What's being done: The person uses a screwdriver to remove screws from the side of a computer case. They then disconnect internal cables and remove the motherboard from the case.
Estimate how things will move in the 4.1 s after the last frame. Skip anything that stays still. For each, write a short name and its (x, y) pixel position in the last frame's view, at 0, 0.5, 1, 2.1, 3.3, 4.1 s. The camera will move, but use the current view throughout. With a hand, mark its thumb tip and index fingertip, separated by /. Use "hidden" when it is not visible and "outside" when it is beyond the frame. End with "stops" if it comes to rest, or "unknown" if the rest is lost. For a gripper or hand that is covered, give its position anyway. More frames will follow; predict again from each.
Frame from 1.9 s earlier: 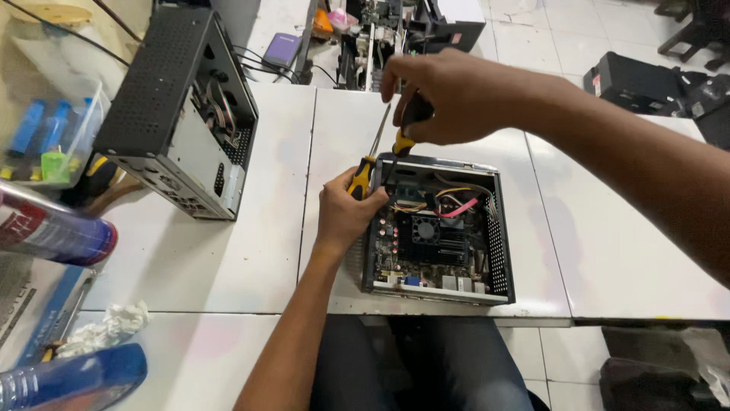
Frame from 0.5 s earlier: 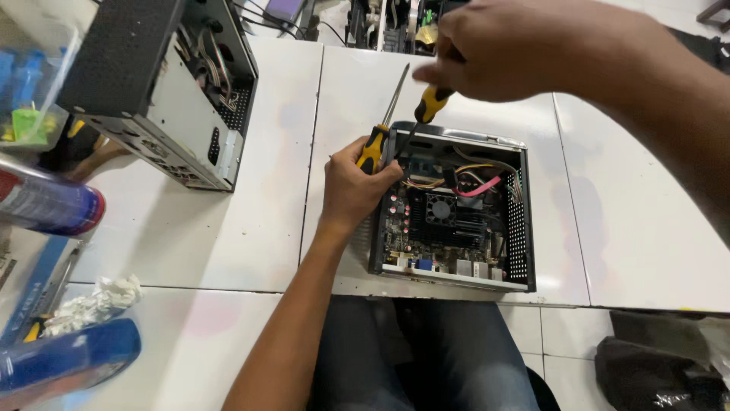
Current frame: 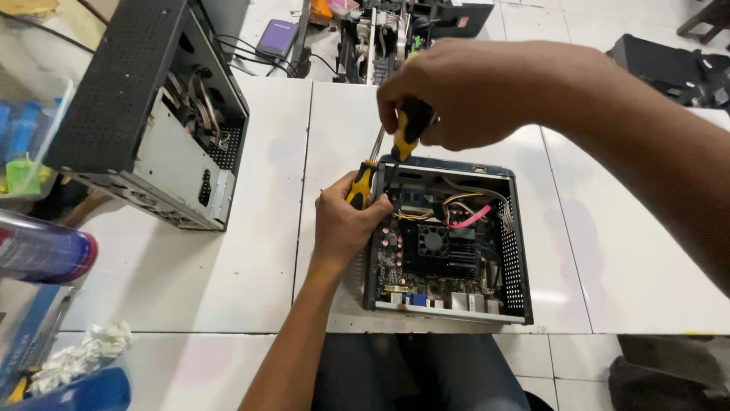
yellow and black screwdriver: (405, 145) (422, 143) (416, 138) (408, 144) (509, 162) (522, 194)
left hand: (387, 199)/(376, 205) (387, 199)/(378, 201) (387, 200)/(381, 188) (388, 200)/(374, 207) (389, 197)/(376, 204) (390, 199)/(378, 189)
right hand: (432, 132)/(399, 134) (420, 110)/(463, 127) (434, 136)/(411, 104) (403, 152)/(394, 110) (526, 177)/(533, 156) (399, 193)/(396, 186)

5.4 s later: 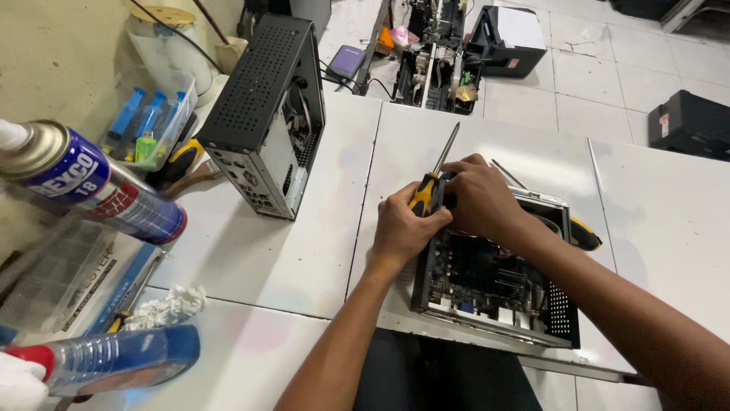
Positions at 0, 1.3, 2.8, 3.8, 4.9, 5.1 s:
yellow and black screwdriver: (574, 226) (574, 226) (574, 226) (606, 250) (488, 230) (485, 232)
yellow and black screwdriver: (430, 183) (427, 185) (428, 184) (442, 196) stops
left hand: (447, 212)/(437, 202) (445, 212)/(437, 201) (448, 202)/(427, 215) (453, 230)/(456, 200) stops
right hand: (446, 212)/(446, 201) (446, 216)/(441, 203) (568, 198)/(564, 201) (706, 229)/(680, 230) (500, 231)/(503, 203) (489, 237)/(500, 205)

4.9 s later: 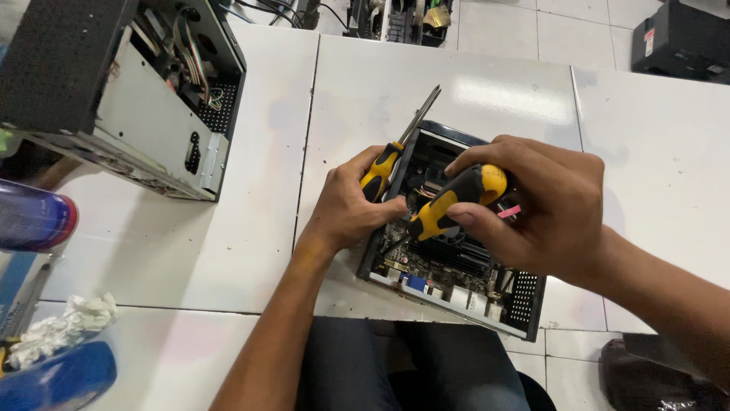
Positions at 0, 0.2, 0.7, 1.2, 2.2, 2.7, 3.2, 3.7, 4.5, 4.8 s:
open black computer case with motherboard and fan: (460, 232) (458, 233) (460, 230) (457, 235) (482, 261) (491, 259) (496, 249) (491, 259) stops
yellow and black screwdriver: (431, 217) (426, 219) (422, 201) (410, 223) (423, 207) (431, 200) (439, 173) (428, 172) (420, 174) (394, 183)
yellow and black screwdriver: (390, 156) (389, 157) (393, 158) (380, 167) (415, 180) (412, 181) (413, 167) (405, 170) (395, 174) (373, 178)
left hand: (404, 201)/(408, 159) (403, 202)/(408, 159) (400, 199)/(401, 169) (401, 198)/(407, 170) (402, 209)/(392, 204) (399, 200)/(398, 197) (407, 185)/(368, 199) (405, 185)/(374, 198) (396, 184)/(375, 196) (389, 190)/(376, 195)
right hand: (449, 215)/(455, 171) (435, 223)/(450, 175) (384, 205)/(443, 194) (408, 227)/(429, 216) (425, 222)/(436, 198) (438, 215)/(451, 199) (442, 164)/(493, 162) (441, 175)/(469, 183) (431, 169)/(430, 172) (400, 196)/(376, 176)

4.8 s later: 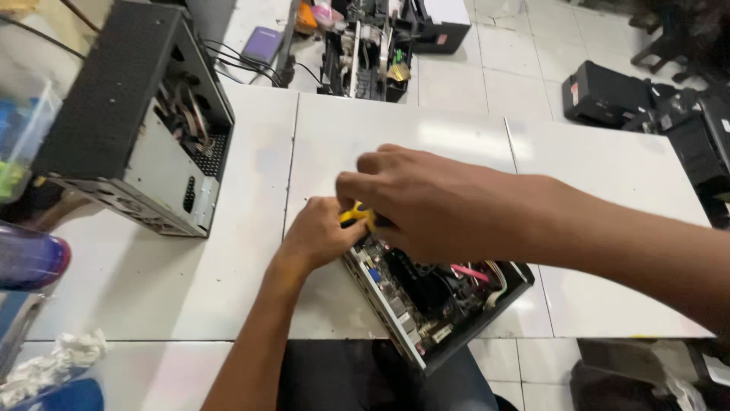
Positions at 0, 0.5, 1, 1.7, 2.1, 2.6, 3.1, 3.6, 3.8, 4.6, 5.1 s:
open black computer case with motherboard and fan: (435, 274) (435, 274) (435, 274) (440, 270) (437, 268) (429, 248) (442, 257) (443, 261) (443, 261) (427, 258) (426, 259)
yellow and black screwdriver: (367, 217) (398, 206) (409, 209) (398, 204) (380, 194) (404, 175) (408, 178) (398, 183) (398, 179) (391, 174) (411, 177)
yellow and black screwdriver: (351, 213) (352, 194) (341, 202) (366, 205) stops
left hand: (363, 225)/(352, 230) (357, 203)/(353, 193) (341, 212)/(328, 200) (362, 248)/(371, 225) (359, 236)/(366, 221) (352, 212)/(349, 204) (352, 208)/(348, 204) (360, 210)/(356, 193) (383, 206)/(376, 159) (426, 127)/(398, 162) (429, 124)/(424, 164)
right hand: (372, 227)/(353, 212) (400, 222)/(392, 196) (415, 217)/(412, 191) (393, 205)/(404, 177) (362, 152)/(379, 145) (404, 136)/(420, 131) (396, 156)/(419, 131) (394, 166)/(397, 139) (394, 170)/(388, 134) (407, 176)/(399, 181) (410, 174)/(423, 196)

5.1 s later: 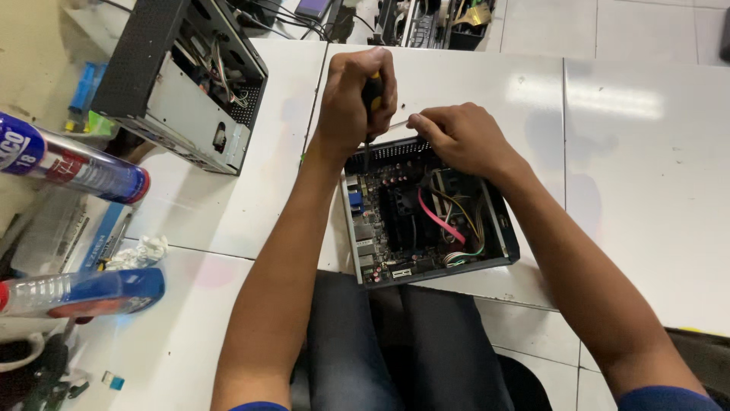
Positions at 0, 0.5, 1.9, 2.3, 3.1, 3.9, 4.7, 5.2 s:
yellow and black screwdriver: (371, 116) (368, 117) (339, 103) (358, 115) (377, 111) (333, 110) stops
left hand: (384, 59)/(387, 103) (358, 68)/(380, 106) (354, 70)/(362, 102) (351, 86)/(367, 92) (379, 71)/(403, 43) (369, 106)/(326, 71) (375, 101)/(353, 67) (375, 103)/(332, 73)
right hand: (413, 120)/(430, 144) (415, 123)/(432, 149) (416, 143)/(415, 142) (425, 134)/(421, 140) stops

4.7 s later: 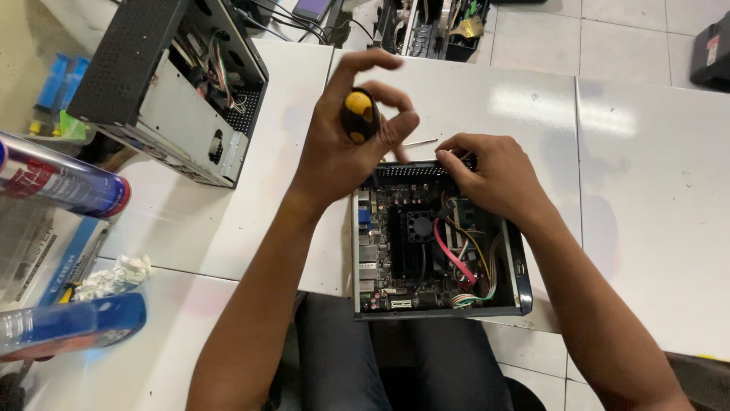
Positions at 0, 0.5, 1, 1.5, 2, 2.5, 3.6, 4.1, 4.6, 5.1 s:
yellow and black screwdriver: (364, 132) (365, 132) (386, 124) (385, 136) (371, 123) (322, 110) (200, 130) (186, 138) (182, 142) (204, 138)
left hand: (419, 122)/(394, 82) (419, 124)/(370, 88) (407, 117)/(396, 82) (391, 126)/(408, 102) (409, 107)/(396, 93) (333, 60)/(313, 57) (177, 63)/(185, 66) (160, 70)/(166, 73) (153, 75)/(163, 75) (185, 75)/(190, 70)
right hand: (442, 155)/(439, 158) (442, 155)/(439, 158) (442, 156)/(439, 159) (443, 155)/(440, 159) (442, 156)/(439, 158) (407, 178)/(404, 172) (380, 191)/(375, 193) (384, 185)/(372, 186) (386, 186)/(380, 184) (389, 182)/(382, 185)

